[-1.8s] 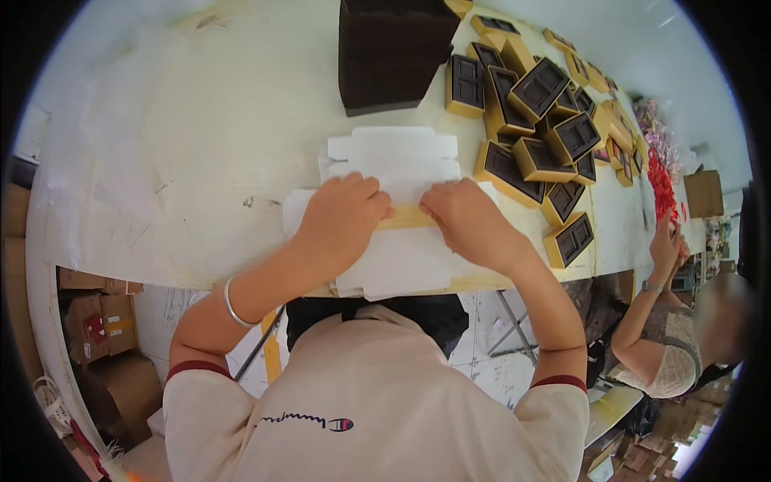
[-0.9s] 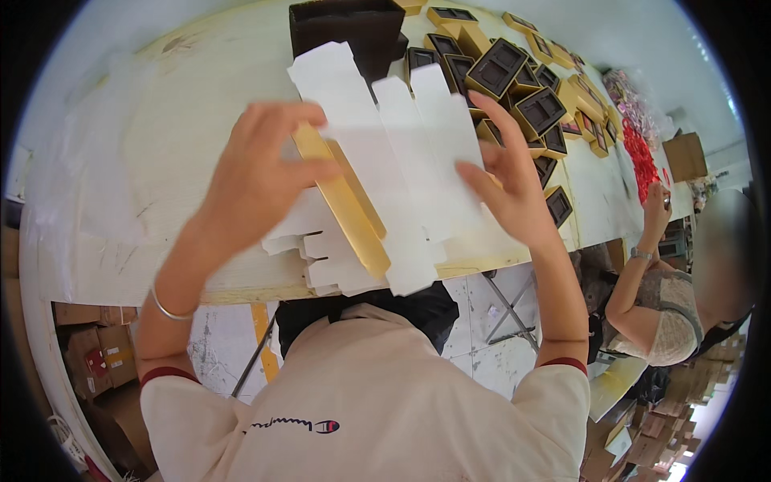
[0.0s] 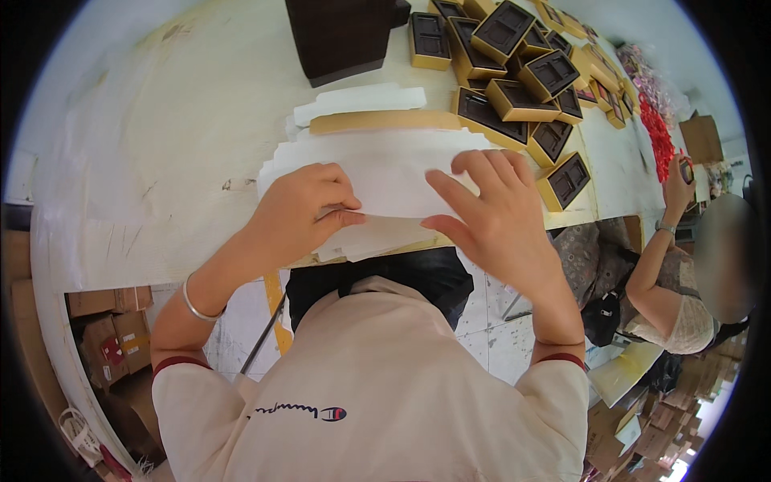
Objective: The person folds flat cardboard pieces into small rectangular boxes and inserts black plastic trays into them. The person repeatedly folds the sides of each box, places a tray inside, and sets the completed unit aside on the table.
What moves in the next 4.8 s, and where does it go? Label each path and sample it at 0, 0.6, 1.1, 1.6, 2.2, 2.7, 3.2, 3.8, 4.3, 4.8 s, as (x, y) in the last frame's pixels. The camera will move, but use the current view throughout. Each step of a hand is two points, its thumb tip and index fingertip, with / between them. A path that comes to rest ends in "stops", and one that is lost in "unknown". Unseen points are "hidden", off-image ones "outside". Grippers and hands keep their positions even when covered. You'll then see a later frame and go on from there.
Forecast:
gold and white cardboard box: (388, 169) (382, 155) (378, 147) (369, 165) (376, 160) (371, 151) (370, 149) stops
left hand: (360, 222)/(351, 209) (363, 209)/(372, 184) (354, 111)/(352, 87) (343, 169)/(374, 135) (367, 220)/(368, 191) (378, 205)/(367, 200) (379, 206)/(367, 204) (385, 201)/(368, 199) (379, 200)/(365, 199) (378, 179)/(368, 160)
right hand: (437, 208)/(437, 177) (419, 202)/(417, 185) (424, 172)/(407, 157) (416, 168)/(405, 157) (382, 206)/(387, 199) (398, 203)/(388, 188) (404, 244)/(395, 198) (384, 201)/(390, 179) (391, 213)/(395, 184) (417, 208)/(409, 183)

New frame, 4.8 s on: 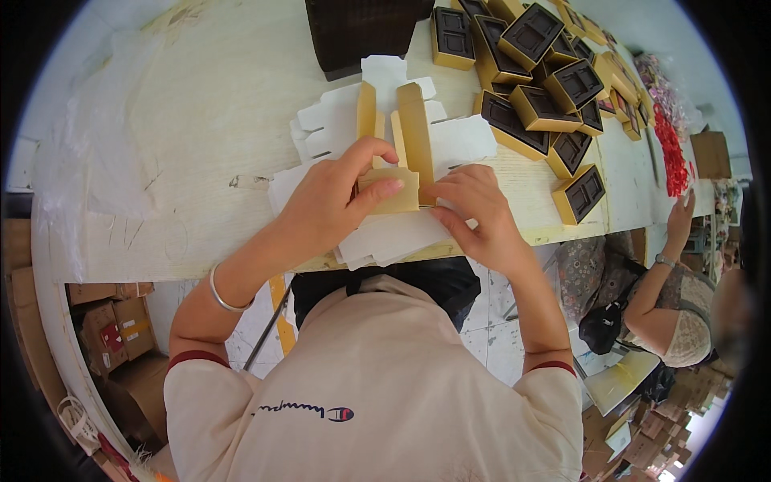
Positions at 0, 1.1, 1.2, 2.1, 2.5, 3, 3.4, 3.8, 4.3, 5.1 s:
gold and white cardboard box: (390, 147) (393, 152) (396, 149) (385, 189) (377, 180) (376, 162) (370, 166) (369, 160) (372, 162) (376, 142)
left hand: (397, 186)/(385, 163) (380, 212)/(381, 206) (379, 214)/(379, 207) (341, 191)/(395, 135) (358, 244)/(360, 221) (385, 224)/(386, 219) (376, 230)/(378, 222) (381, 212)/(370, 197) (371, 231)/(362, 225) (345, 196)/(331, 127)
right hand: (434, 215)/(428, 191) (415, 218)/(417, 207) (407, 223)/(410, 208) (476, 216)/(451, 194) (430, 226)/(415, 207) (407, 227)/(405, 207) (411, 257)/(407, 241) (397, 215)/(398, 191) (403, 235)/(394, 222) (412, 184)/(407, 169)

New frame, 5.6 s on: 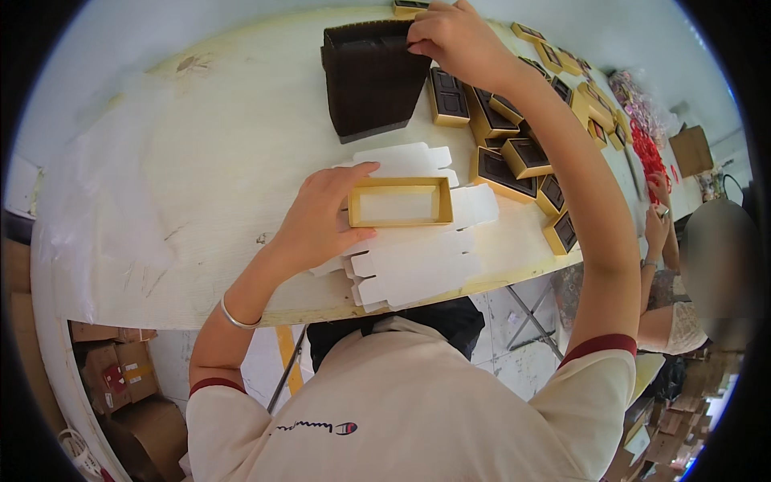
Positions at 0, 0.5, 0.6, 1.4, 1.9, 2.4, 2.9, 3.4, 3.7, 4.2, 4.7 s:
gold and white cardboard box: (400, 202) (413, 233) (405, 236) (419, 255) (414, 248) (415, 247) (551, 130) hidden hidden hidden hidden
black plastic tray: (376, 36) (493, 173) (481, 245) (421, 248) (415, 243) (416, 243) (563, 122) hidden hidden hidden hidden
gold and white cardboard box: (407, 241) (407, 241) (407, 241) (407, 241) (407, 241) (407, 241) (407, 241) (407, 241) (406, 227) (404, 227) (400, 216)
left hand: (366, 235)/(373, 166) (379, 261)/(397, 186) (385, 268)/(405, 190) (388, 273)/(415, 215) (391, 278)/(412, 221) (382, 271)/(417, 233) outside/(412, 453) unknown
right hand: (413, 52)/(419, 49) (542, 172)/(508, 158) (500, 213)/(485, 218) (466, 281)/(451, 244) (467, 283)/(455, 256) (443, 283)/(446, 259) (574, 175)/(579, 160) (509, 143)/(515, 121) (459, 289)/(456, 239) (468, 272)/(461, 251) (452, 258)/(443, 243)

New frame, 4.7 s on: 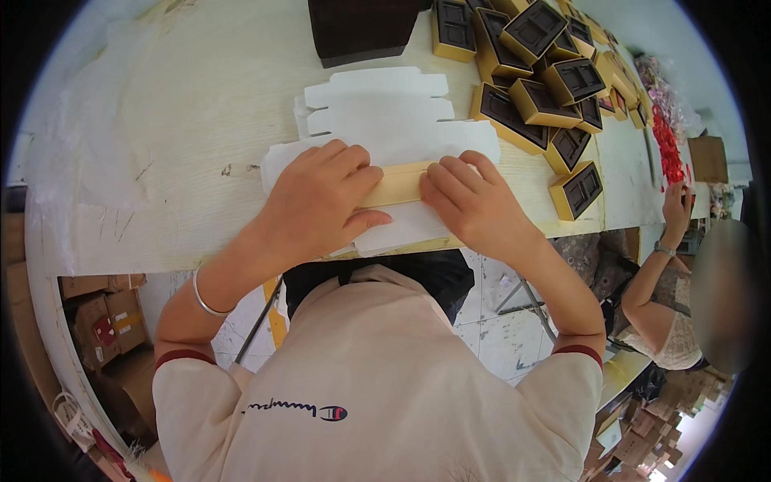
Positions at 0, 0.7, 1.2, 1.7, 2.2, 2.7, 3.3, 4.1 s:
gold and white cardboard box: (383, 151) (404, 103) (386, 181) (393, 168) (381, 149) (372, 160) (389, 171) (392, 157)
left hand: (371, 201)/(372, 185) (404, 223)/(364, 91) (342, 140)/(384, 72) (396, 174)/(424, 130) (367, 204)/(379, 185) (331, 148)/(353, 119) (351, 222)/(371, 208) (402, 225)/(397, 209)
right hand: (440, 204)/(430, 185) (460, 169)/(469, 165) (474, 246)/(468, 217) (429, 180)/(438, 177) (433, 193)/(419, 178) (436, 180)/(422, 174) (414, 238)/(418, 221) (424, 217)/(418, 209)

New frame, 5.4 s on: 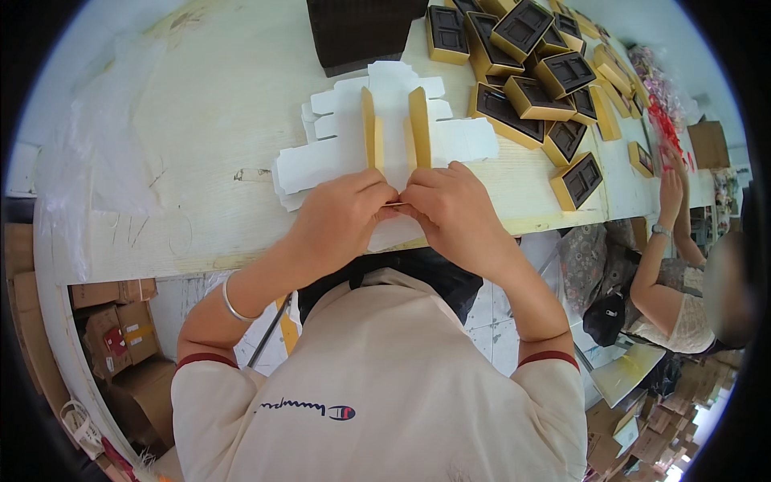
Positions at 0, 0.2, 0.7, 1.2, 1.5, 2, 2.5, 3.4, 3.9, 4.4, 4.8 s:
gold and white cardboard box: (395, 147) (398, 148) (409, 141) (385, 165) (377, 168) (371, 160) (365, 158) (368, 156) (380, 168) (381, 171) (381, 163)
left hand: (383, 210)/(388, 200) (378, 210)/(382, 202) (341, 187)/(356, 167) (356, 229)/(369, 198) (364, 244)/(360, 217) (382, 219)/(382, 211) (364, 211)/(364, 202) (371, 225)/(366, 211) (380, 232)/(375, 206) (385, 234)/(376, 210) (379, 228)/(375, 198)
right hand: (414, 215)/(409, 207) (423, 216)/(416, 210) (466, 153)/(464, 141) (458, 216)/(422, 196) (427, 228)/(421, 205) (422, 233)/(408, 199) (386, 207)/(397, 188) (422, 217)/(405, 183) (428, 133)/(425, 111) (419, 136)/(416, 122) (426, 98)/(427, 73)

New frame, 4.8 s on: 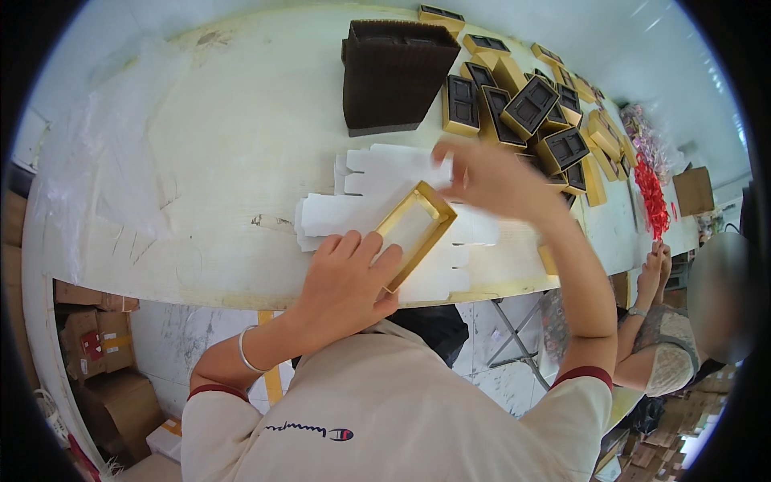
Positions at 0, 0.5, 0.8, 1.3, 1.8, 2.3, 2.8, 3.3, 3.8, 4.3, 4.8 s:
gold and white cardboard box: (407, 235) (407, 234) (413, 235) (424, 254) (416, 260) (415, 250) (437, 252) (573, 114) (570, 123) stops
black plastic tray: (404, 34) (404, 40) (414, 106) (425, 242) (416, 251) (414, 246) (436, 248) (584, 112) (580, 119) stops
gold and white cardboard box: (376, 202) (376, 202) (376, 202) (376, 202) (376, 202) (376, 202) (376, 202) (376, 202) (405, 225) (406, 218) (403, 213)
left hand: (389, 286)/(390, 260) (373, 280)/(376, 249) (381, 273)/(380, 219) (377, 272)/(398, 209) (367, 270)/(401, 208) (367, 273)/(402, 210) (394, 287)/(411, 214) (380, 284)/(380, 220) (372, 301)/(381, 256) (375, 265)/(381, 247) (382, 254)/(392, 241)
right hand: (445, 174)/(448, 150) (441, 49)/(450, 45) (503, 8)/(507, 18) (453, 212)/(460, 194) (461, 289)/(450, 245) (444, 316)/(448, 247) (456, 280)/(465, 226) (572, 134)/(591, 119) (439, 300)/(447, 263) (447, 266)/(450, 255) (434, 270)/(429, 249)

